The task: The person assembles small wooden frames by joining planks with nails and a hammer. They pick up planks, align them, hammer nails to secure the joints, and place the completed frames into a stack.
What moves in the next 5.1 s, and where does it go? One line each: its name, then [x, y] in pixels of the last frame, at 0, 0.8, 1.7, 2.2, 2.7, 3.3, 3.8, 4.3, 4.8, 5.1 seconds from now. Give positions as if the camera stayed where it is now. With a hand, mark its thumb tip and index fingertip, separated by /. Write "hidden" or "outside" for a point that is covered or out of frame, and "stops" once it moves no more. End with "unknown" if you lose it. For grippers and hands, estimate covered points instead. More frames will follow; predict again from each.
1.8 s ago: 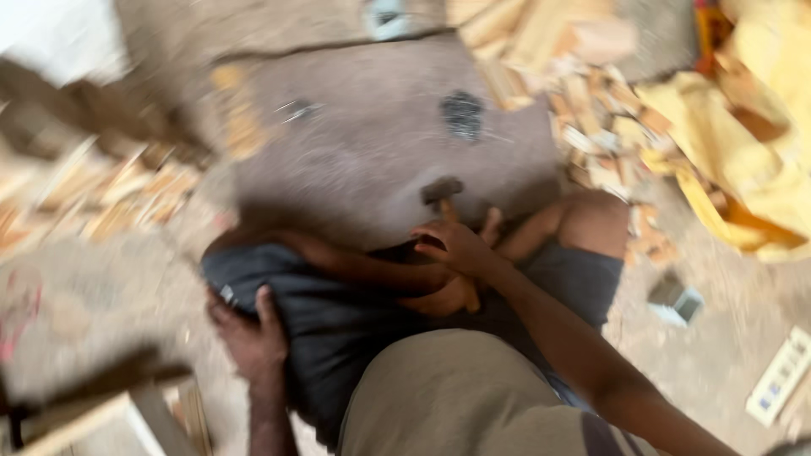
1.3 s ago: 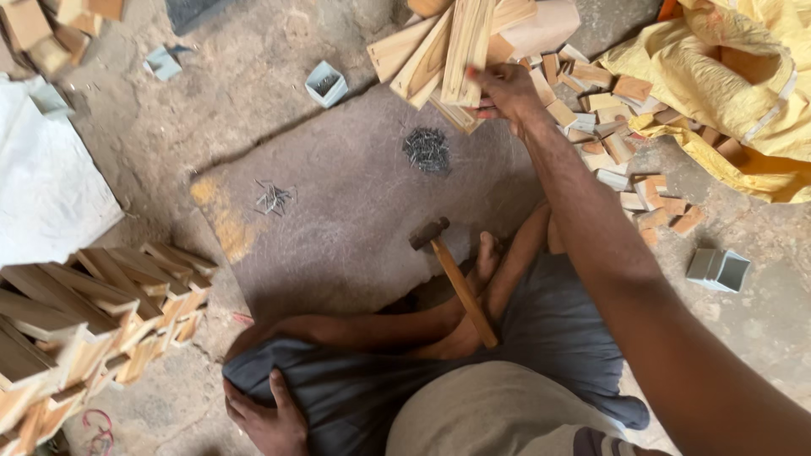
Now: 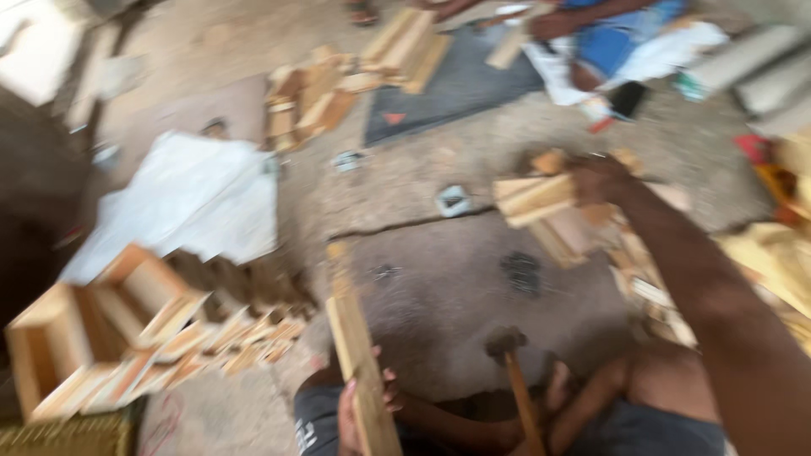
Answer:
long pale wooden plank: [361, 374] [363, 376] [369, 389] [376, 388] [381, 389] [379, 388] [393, 387] [398, 379] stops
short brown wooden plank: hidden [573, 184] [595, 200] [488, 324] [462, 340] [453, 324] [512, 383] [504, 368] [505, 373] [514, 360]
long pale wooden plank: [539, 196] [688, 298] [696, 335] stops
left hand: [354, 378]/[377, 350] [341, 369]/[379, 355] [342, 374]/[377, 350] [354, 370]/[383, 349] [354, 367]/[386, 348] [348, 367]/[379, 344] [349, 357]/[387, 334] [355, 348]/[385, 328] stops
right hand: [581, 201]/[574, 175] [682, 334]/[723, 323] [568, 256]/[594, 223] [506, 351]/[500, 344] [461, 377]/[479, 383] [455, 349]/[450, 321] [511, 364]/[500, 372] [505, 357]/[502, 352] [502, 359]/[496, 362] [519, 340]/[498, 352]

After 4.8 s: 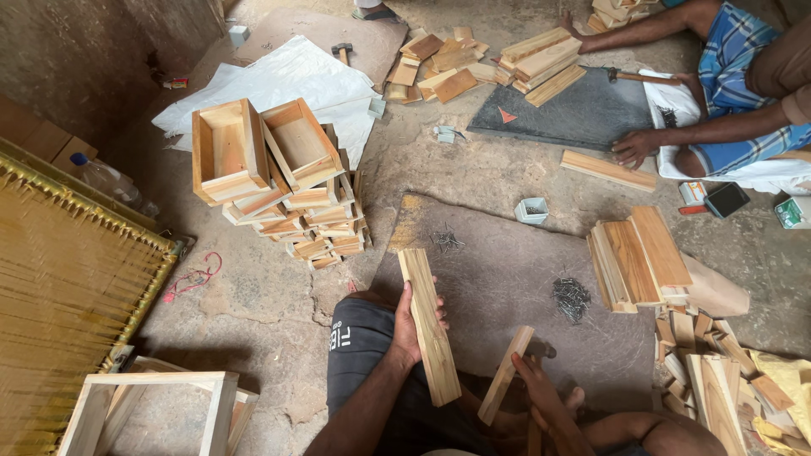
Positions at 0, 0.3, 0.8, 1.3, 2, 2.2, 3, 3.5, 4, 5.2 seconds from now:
long pale wooden plank: [430, 327] [429, 326] [419, 300] [421, 309] [420, 301] [412, 306] [419, 275] [413, 290] [428, 294] [439, 283]
short brown wooden plank: [506, 375] [518, 367] [516, 341] [529, 309] [491, 309] [485, 309] [518, 311] [537, 341] [537, 339] [490, 315]
left hand: [403, 282]/[435, 280] [404, 282]/[435, 277] [400, 271]/[429, 269] [399, 278]/[432, 275] [390, 259]/[435, 256] [382, 249]/[424, 250] [388, 232]/[386, 233] [370, 271]/[368, 265] [462, 339]/[472, 296] [494, 327]/[499, 284]
right hand: [517, 355]/[505, 359] [539, 345]/[511, 351] [530, 333]/[517, 336] [519, 333]/[525, 325] [484, 325]/[499, 287] [481, 326]/[498, 288] [510, 322]/[533, 297] [553, 340]/[561, 318] [552, 341]/[557, 324] [489, 329]/[501, 290]

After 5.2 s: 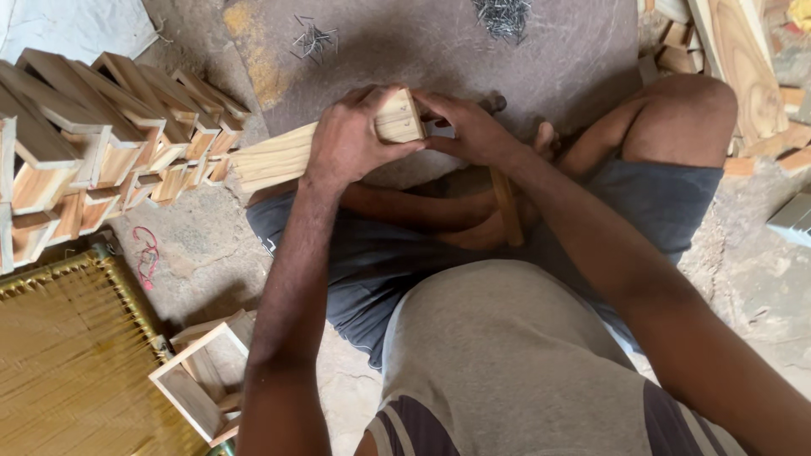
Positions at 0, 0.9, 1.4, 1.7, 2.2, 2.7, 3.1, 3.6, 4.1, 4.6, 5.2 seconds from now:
wooden-handled hammer: [503, 187] [529, 140] [561, 109] [610, 172] [511, 192] [500, 200] stops
long pale wooden plank: [323, 142] [317, 153] [315, 163] [314, 152] [361, 111] [385, 148] [378, 146] [381, 156] [148, 51] [330, 114] [336, 110]
short brown wooden plank: [421, 119] hidden hidden hidden [256, 91] [294, 108] [293, 105] [299, 124] [312, 144] hidden hidden
short brown wooden plank: hidden hidden hidden hidden hidden hidden outside [527, 87] [428, 94] [442, 84] [454, 82]
left hand: [419, 149]/[397, 89] [416, 144]/[400, 94] [421, 150]/[394, 89] [419, 151]/[382, 55] [277, 112]/[262, 108] [313, 150]/[300, 167] [306, 135]/[263, 123] [424, 151]/[417, 137] [216, 25]/outside [425, 125]/[405, 53] [424, 111]/[411, 50]
right hand: [418, 151]/[407, 92] [535, 193]/[542, 173] [577, 176]/[580, 147] [553, 196]/[554, 172] [515, 221]/[519, 224] [561, 64]/[584, 36] outside [507, 125]/[521, 71] [425, 123]/[433, 59] [423, 125]/[417, 58] [424, 123]/[420, 55]

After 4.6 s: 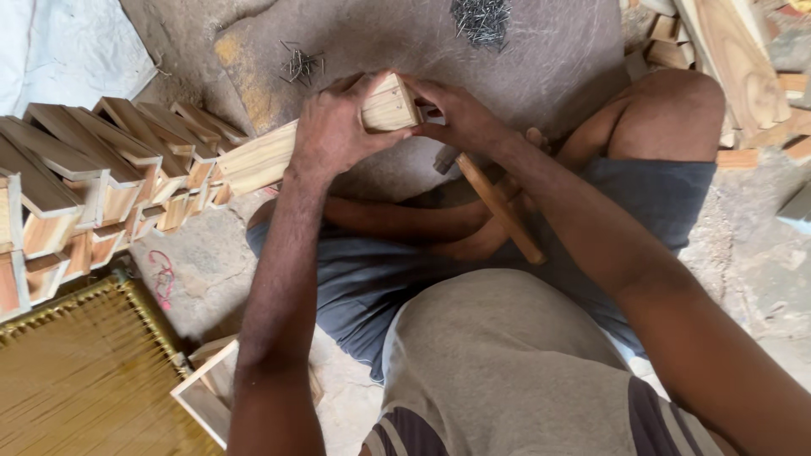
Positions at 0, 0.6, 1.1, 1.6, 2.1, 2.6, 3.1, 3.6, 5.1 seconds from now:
wooden-handled hammer: [492, 203] [492, 203] [492, 203] [559, 134] [637, 92] [515, 116] [432, 251] stops
long pale wooden plank: [317, 137] [333, 130] [338, 128] [315, 138] [298, 153] [283, 155] [343, 162] [363, 151] [264, 261]
short brown wooden plank: hidden hidden hidden hidden hidden hidden [418, 106] [435, 100] [380, 148]
short brown wooden plank: [416, 104] [426, 101] [426, 100] [414, 118] [350, 146] [300, 169] [260, 186] [284, 172] [215, 234]
long pale wooden plank: [735, 63] [735, 63] [735, 63] [735, 63] [735, 63] [735, 63] [735, 63] [710, 39] [352, 149]
left hand: [409, 139]/[384, 73] [407, 126]/[390, 70] [410, 125]/[392, 71] [410, 130]/[388, 74] [415, 134]/[391, 75] [414, 141]/[385, 68] [304, 198]/[283, 168] [324, 192]/[307, 174] [379, 228]/[353, 174]
right hand: [408, 138]/[398, 76] [409, 137]/[400, 73] [419, 145]/[414, 80] [556, 170]/[563, 154] [613, 134]/[605, 143] [545, 178]/[559, 167] [534, 168]/[531, 157] [723, 94]/[776, 37] [395, 224]/[394, 183]

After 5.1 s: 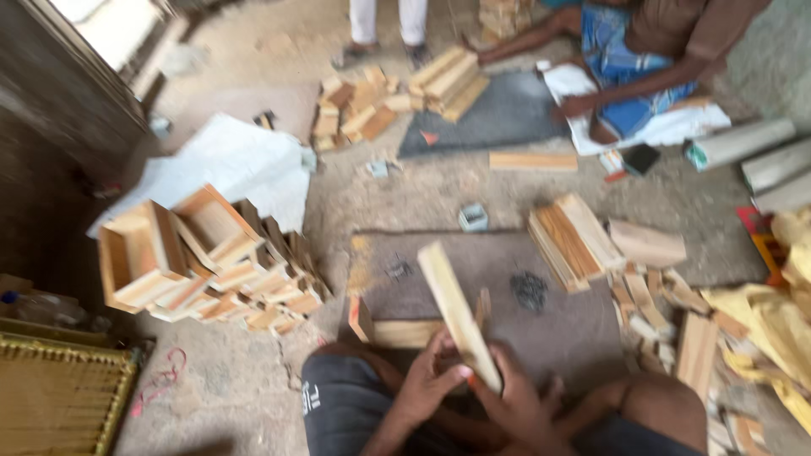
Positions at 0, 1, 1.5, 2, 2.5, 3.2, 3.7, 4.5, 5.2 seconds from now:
long pale wooden plank: [459, 317] [465, 355] [461, 345] [462, 347] [468, 352] [465, 349] [467, 346] [464, 315] [487, 308]
left hand: [464, 375]/[454, 332] [472, 382]/[469, 344] [471, 370]/[469, 332] [468, 372]/[463, 331] [474, 382]/[470, 337] [474, 376]/[465, 333] [473, 376]/[466, 333] [471, 355]/[467, 319] [499, 340]/[475, 305]
right hand: [471, 380]/[476, 352] [489, 444]/[475, 400] [492, 428]/[475, 394] [484, 426]/[471, 399] [473, 418]/[469, 389] [477, 411]/[476, 387] [478, 404]/[480, 383] [491, 411]/[495, 373] [533, 383]/[517, 395]

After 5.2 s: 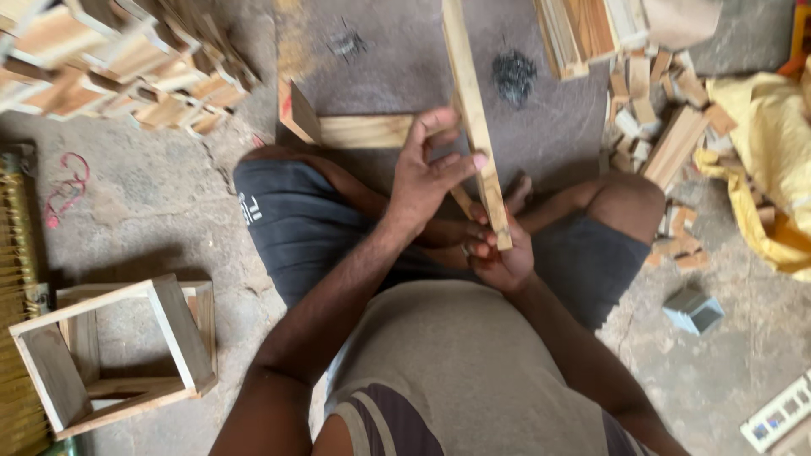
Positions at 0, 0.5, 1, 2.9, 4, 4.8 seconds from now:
long pale wooden plank: [475, 120] [446, 122] [428, 161] [411, 167] [384, 97] hidden
left hand: [477, 162]/[450, 115] [459, 161]/[446, 111] [397, 113]/[411, 82] [380, 105]/[384, 79] outside unknown
right hand: [503, 209]/[483, 221] [470, 210]/[482, 189] [486, 201]/[455, 205] [432, 246]/[434, 219] [449, 233]/[453, 217] [458, 230]/[461, 220]

